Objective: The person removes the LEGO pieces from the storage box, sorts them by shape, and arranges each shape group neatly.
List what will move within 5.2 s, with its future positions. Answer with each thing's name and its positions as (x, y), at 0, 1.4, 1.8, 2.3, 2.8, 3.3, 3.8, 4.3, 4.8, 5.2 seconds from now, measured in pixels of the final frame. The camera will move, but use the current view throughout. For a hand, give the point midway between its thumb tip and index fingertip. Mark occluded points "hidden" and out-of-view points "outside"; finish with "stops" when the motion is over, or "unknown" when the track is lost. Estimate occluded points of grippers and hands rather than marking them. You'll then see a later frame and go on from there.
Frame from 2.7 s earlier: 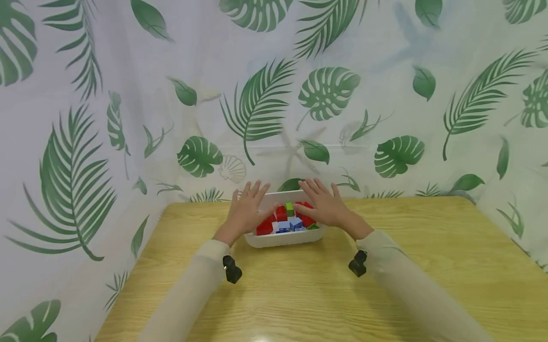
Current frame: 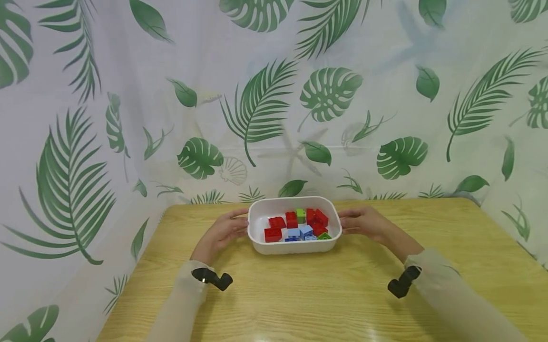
lime green square LEGO brick: (301, 215) (307, 217) (307, 217) (307, 217) (306, 217) (307, 217) (306, 217) (306, 208) (329, 193) (362, 193)
right hand: (341, 214) (344, 206) (323, 201) (312, 208) (311, 213) (311, 214) (311, 215) (311, 208) (332, 194) (362, 191)

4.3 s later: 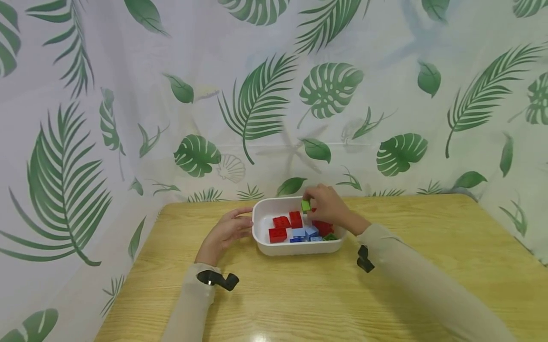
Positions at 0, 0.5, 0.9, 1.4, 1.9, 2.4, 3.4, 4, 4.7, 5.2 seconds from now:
lime green square LEGO brick: (306, 206) (329, 191) (362, 190) (374, 197) (363, 203) (353, 208) stops
right hand: (311, 206) (331, 192) (362, 189) (374, 196) (361, 203) (354, 207) (351, 207) (344, 201) (319, 217) (313, 221)

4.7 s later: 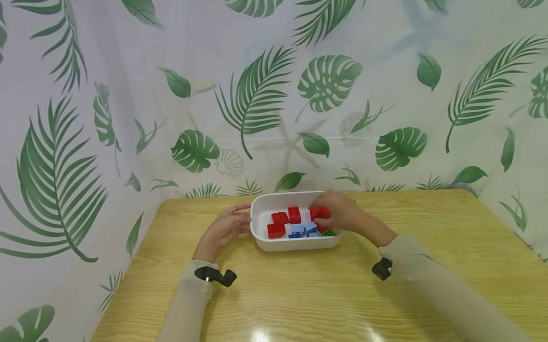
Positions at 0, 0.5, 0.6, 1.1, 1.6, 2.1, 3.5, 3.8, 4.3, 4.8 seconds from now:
light blue square LEGO brick: (310, 227) (310, 227) (310, 227) (310, 228) (310, 229) (308, 223) (339, 196) (359, 197) (370, 202) (368, 204)
right hand: (318, 212) (312, 217) (311, 217) (311, 221) (312, 224) (309, 221) (337, 196) (356, 195) (367, 200) (364, 202)

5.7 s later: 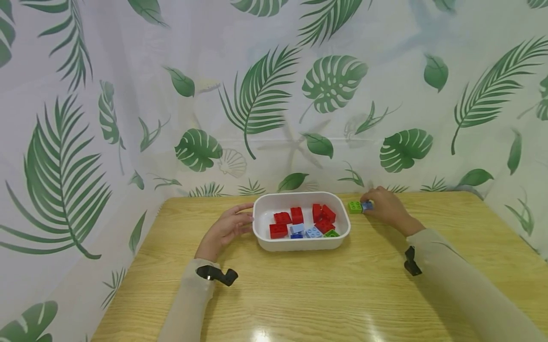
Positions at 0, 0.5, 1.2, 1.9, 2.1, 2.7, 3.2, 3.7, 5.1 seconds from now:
light blue square LEGO brick: (314, 233) (314, 233) (314, 233) (314, 233) (314, 233) (311, 232) (311, 232) (312, 230) (345, 192)
right hand: (364, 204) (365, 203) (349, 198) (321, 219) (319, 224) (317, 226) (316, 227) (316, 223) (345, 192)

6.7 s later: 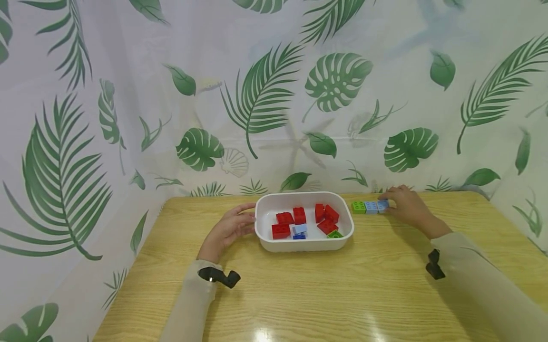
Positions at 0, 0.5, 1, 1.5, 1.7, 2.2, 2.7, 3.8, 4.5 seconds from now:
right hand: (382, 202) (382, 204) (381, 203) (379, 203) (379, 204) (378, 202) (365, 198) (308, 224) (305, 224)

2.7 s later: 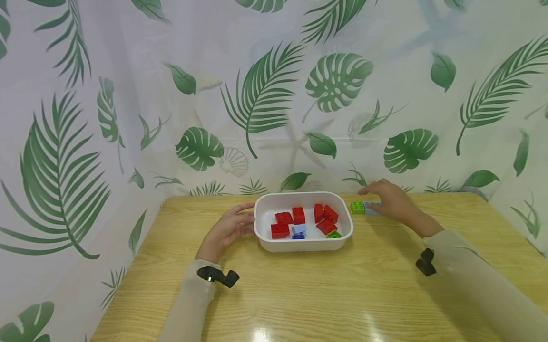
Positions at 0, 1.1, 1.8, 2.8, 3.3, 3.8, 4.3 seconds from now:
light blue square LEGO brick: (299, 229) (299, 229) (301, 228) (307, 217) (329, 196) (364, 187) (396, 191)
right hand: (364, 198) (308, 224) (304, 224) (313, 213) (336, 195) (369, 187) (399, 191)

